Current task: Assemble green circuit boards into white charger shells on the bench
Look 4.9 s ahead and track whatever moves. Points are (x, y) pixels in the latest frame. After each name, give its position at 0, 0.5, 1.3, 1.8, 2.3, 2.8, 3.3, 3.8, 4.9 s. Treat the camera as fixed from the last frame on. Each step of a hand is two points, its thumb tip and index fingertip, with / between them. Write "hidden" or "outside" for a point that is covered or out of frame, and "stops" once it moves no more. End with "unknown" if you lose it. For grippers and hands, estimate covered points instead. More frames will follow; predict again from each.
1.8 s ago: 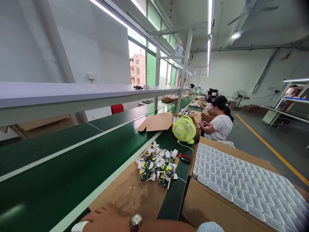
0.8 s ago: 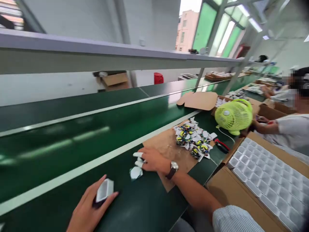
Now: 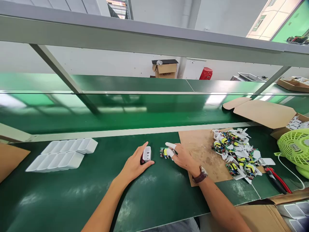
green circuit board with white plug cap: (166, 153) (169, 151) (164, 150) (164, 149) (160, 152) (158, 153) stops
left hand: (152, 160)/(148, 143) (150, 160)/(146, 142) (148, 160)/(150, 145) (152, 154)/(142, 139) (152, 159)/(149, 142) (152, 158)/(150, 143) stops
right hand: (170, 151)/(165, 144) (173, 157)/(168, 143) (170, 154)/(166, 142) (170, 155)/(167, 142) (168, 160)/(163, 146) (167, 162)/(161, 148) stops

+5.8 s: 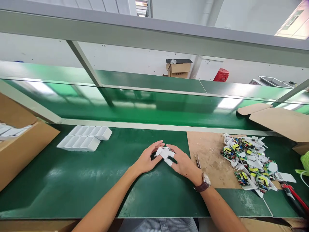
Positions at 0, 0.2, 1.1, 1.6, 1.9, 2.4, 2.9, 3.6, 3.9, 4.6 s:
white charger shell: (163, 153) (163, 150) (164, 150) (166, 151) (165, 152) (158, 149) (161, 149) (165, 151) (165, 150) (165, 154)
left hand: (162, 154)/(164, 142) (160, 152)/(159, 137) (163, 156)/(155, 135) (160, 153)/(157, 136) (159, 152)/(160, 139) (159, 153)/(155, 137) (159, 153)/(156, 137) (164, 157)/(156, 141) (163, 157)/(156, 141) (165, 157)/(167, 153)
right hand: (168, 159)/(163, 151) (169, 157)/(163, 151) (169, 155)/(164, 151) (208, 168)/(202, 160) (197, 159)/(191, 151) (165, 156)/(160, 149) (166, 157)/(161, 151) (169, 148)/(163, 149) (169, 148)/(162, 147) (161, 161)/(165, 140)

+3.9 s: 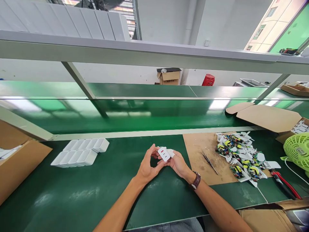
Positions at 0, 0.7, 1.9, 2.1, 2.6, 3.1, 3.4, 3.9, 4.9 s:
white charger shell: (164, 154) (164, 158) (180, 141) stops
white charger shell: (102, 145) (102, 145) (102, 145) (102, 145) (102, 145) (142, 145) (151, 150) (151, 150) (153, 153)
left hand: (162, 161)/(154, 145) (165, 161)/(166, 156) (184, 143)/(180, 138) (183, 145)/(181, 138) (107, 148)/(103, 144) (144, 148)/(142, 149) (156, 155)/(154, 155) (155, 157)/(155, 156) (156, 157)/(154, 149)
right hand: (168, 151)/(161, 151) (161, 166)/(163, 145) (169, 168)/(165, 169) (169, 167)/(166, 169) (174, 170)/(170, 175) (177, 164)/(173, 165) (220, 155)/(212, 151) (247, 147)/(240, 140) (173, 162)/(170, 156)

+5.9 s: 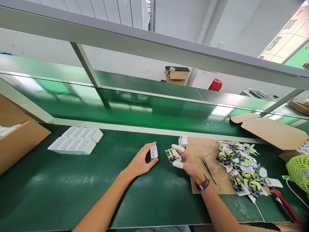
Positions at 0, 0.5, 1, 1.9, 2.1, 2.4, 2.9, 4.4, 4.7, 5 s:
white charger shell: (154, 152) (156, 154) (164, 158) (166, 157) (165, 157) (165, 156) (164, 157) (152, 163) (154, 159) (162, 154)
green circuit board with white plug cap: (172, 155) (169, 154) (168, 158) (167, 158) (167, 157) (167, 157) (166, 156) hidden hidden hidden
left hand: (156, 158)/(156, 143) (156, 160)/(155, 143) (160, 162)/(161, 146) (159, 161)/(163, 147) (160, 161)/(163, 147) (160, 161)/(163, 147) (160, 161)/(163, 146) (153, 150)/(155, 140) (155, 155)/(155, 140) (159, 162)/(154, 141)
right hand: (173, 164)/(172, 146) (169, 161)/(171, 148) (170, 164)/(172, 151) (169, 165)/(171, 149) (169, 165)/(171, 149) (169, 164)/(171, 148) (169, 164)/(171, 149) (162, 165)/(157, 157) (159, 163)/(153, 158) (166, 160)/(159, 155)

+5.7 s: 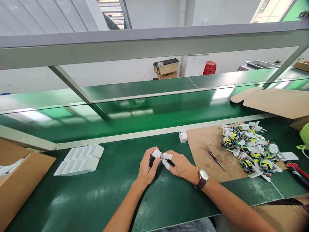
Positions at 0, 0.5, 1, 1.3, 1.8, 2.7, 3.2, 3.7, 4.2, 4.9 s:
white charger shell: (162, 157) (161, 158) (163, 156) (164, 156) (164, 157) (163, 155) (163, 155) (170, 148) (176, 137) (179, 137)
left hand: (157, 159)/(157, 150) (156, 159)/(155, 148) (160, 163)/(150, 144) (166, 166)/(152, 145) (165, 164)/(155, 149) (163, 162)/(157, 145) (164, 161)/(164, 156) (170, 152)/(170, 149) (181, 141)/(176, 138) (167, 146)/(165, 139)
right hand: (165, 163)/(161, 158) (166, 164)/(161, 157) (168, 162)/(162, 158) (168, 157)/(164, 152) (167, 154)/(163, 153) (171, 154)/(169, 151) (179, 159)/(175, 157) (192, 146)/(189, 143) (184, 145)/(184, 132) (191, 144)/(188, 137)

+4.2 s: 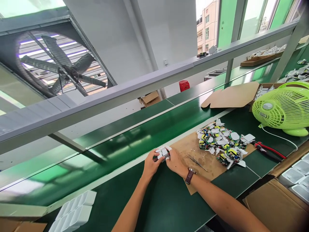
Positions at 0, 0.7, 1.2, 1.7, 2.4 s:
white charger shell: (84, 215) (84, 215) (84, 215) (135, 176) (141, 177)
left hand: (163, 157)/(159, 156) (150, 166)/(147, 160) (94, 207)/(86, 209) (133, 185)/(133, 184) (143, 181)/(139, 168)
right hand: (168, 159)/(165, 147) (169, 156)/(163, 150) (162, 168)/(159, 173) (167, 169)/(163, 171) (223, 142)/(219, 137)

